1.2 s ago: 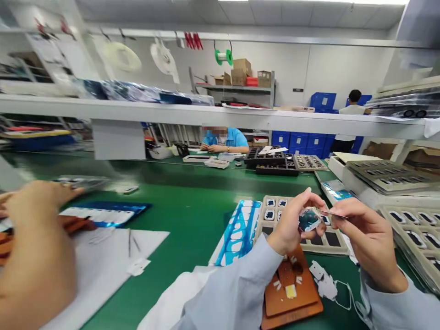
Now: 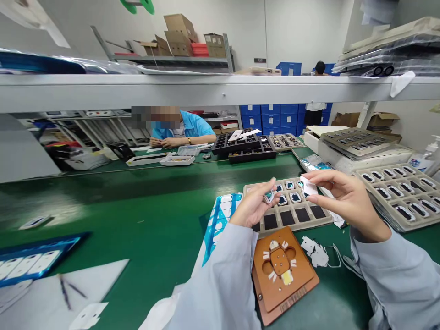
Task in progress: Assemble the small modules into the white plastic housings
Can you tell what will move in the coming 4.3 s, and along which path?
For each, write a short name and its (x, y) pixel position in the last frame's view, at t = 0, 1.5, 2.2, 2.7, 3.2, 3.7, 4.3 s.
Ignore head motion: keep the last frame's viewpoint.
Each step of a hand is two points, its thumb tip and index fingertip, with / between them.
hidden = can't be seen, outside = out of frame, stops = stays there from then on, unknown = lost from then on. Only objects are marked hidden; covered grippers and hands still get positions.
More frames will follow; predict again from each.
white plastic housing with teal module: (271, 196) (291, 200) (305, 218) (314, 223) (317, 225) stops
white backing film with holes: (309, 187) (308, 191) (318, 220) (317, 223) stops
left hand: (278, 179)/(275, 184) (302, 217)/(296, 192) (318, 238)/(330, 198) (327, 244)/(332, 193) (323, 246)/(334, 194) (321, 247)/(336, 196) (317, 244)/(332, 196)
right hand: (307, 197)/(310, 185) (301, 203)/(305, 192) (329, 230)/(316, 229) (329, 235)/(315, 235) (331, 233)/(320, 237) (333, 231)/(321, 237) (332, 235)/(319, 240)

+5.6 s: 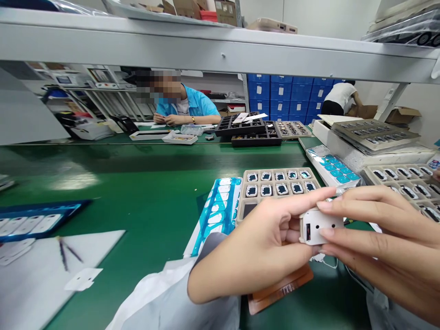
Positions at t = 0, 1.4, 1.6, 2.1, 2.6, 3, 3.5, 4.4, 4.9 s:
white plastic housing with teal module: (321, 226) (321, 231) (323, 237) (330, 232) (331, 234) (333, 237) (337, 240) (339, 241) (328, 232)
white backing film with holes: (324, 227) (322, 232) (324, 239) (332, 237) (332, 241) (335, 244) hidden hidden (330, 239)
left hand: (323, 253)/(343, 192) (324, 253)/(346, 194) (324, 253)/(357, 203) (335, 254)/(360, 206) (329, 251)/(355, 208) (331, 255)/(366, 206) (333, 256)/(374, 219) (331, 258)/(385, 222) (332, 251)/(359, 200)
right hand: (342, 233)/(323, 241) (355, 253)/(328, 237) (369, 273)/(331, 264) (368, 267)/(353, 275) (366, 229)/(348, 230) (365, 229)/(355, 233) (364, 233)/(362, 248) (348, 236)/(365, 254) (339, 239)/(338, 222)

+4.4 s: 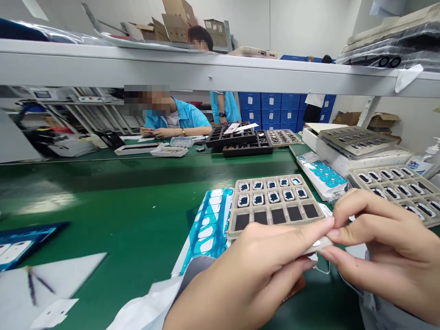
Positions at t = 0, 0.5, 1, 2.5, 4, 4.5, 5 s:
white plastic housing with teal module: (317, 245) (307, 237) (309, 241) (308, 251) (314, 261) (312, 262) (310, 260)
white backing film with holes: hidden (308, 243) (310, 248) (314, 251) (320, 265) (319, 268) (315, 268)
left hand: (311, 262)/(353, 224) (312, 255)/(333, 205) (318, 266)/(330, 206) (327, 307)/(326, 254) (352, 314)/(322, 279) (351, 310)/(319, 279) (320, 305)/(313, 275)
right hand: (325, 239)/(338, 255) (317, 243)/(313, 227) (324, 240)/(312, 228) (330, 256)/(313, 258) (328, 270)/(331, 279) (335, 270)/(325, 275) (332, 272)/(322, 283)

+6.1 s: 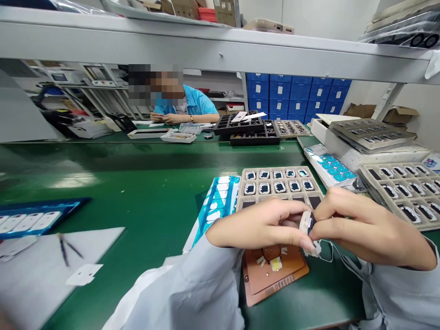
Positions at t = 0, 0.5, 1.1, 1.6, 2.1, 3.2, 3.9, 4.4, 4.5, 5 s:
white plastic housing with teal module: (307, 225) (299, 219) (286, 212) (287, 210) (293, 217) (274, 208) stops
bunch of white backing scraps: (313, 249) (313, 249) (313, 249) (313, 249) (306, 250) (333, 225) (315, 246) stops
left hand: (324, 257)/(308, 240) (310, 239)/(308, 228) (297, 229)/(292, 224) (301, 229)/(294, 224) (309, 242)/(298, 235) (286, 229)/(288, 199) (284, 223)/(284, 197) (286, 226)/(286, 200) stops
right hand: (324, 228)/(313, 241) (334, 232)/(321, 238) (342, 246)/(341, 259) (310, 242)/(307, 232) (304, 235)/(307, 231) (318, 227)/(321, 228) (308, 237)/(309, 232) (309, 240)/(312, 235) stops

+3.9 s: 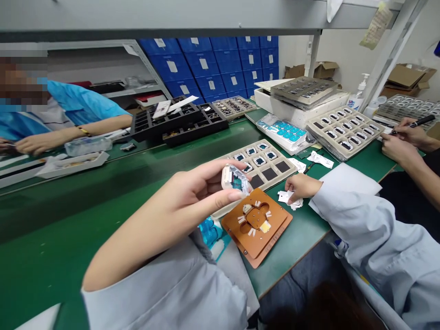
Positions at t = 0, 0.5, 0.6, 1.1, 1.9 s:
right hand: (285, 196)/(285, 192) (286, 198)/(287, 193) (287, 199)/(288, 193) (286, 197)/(289, 193) (292, 205)/(292, 205)

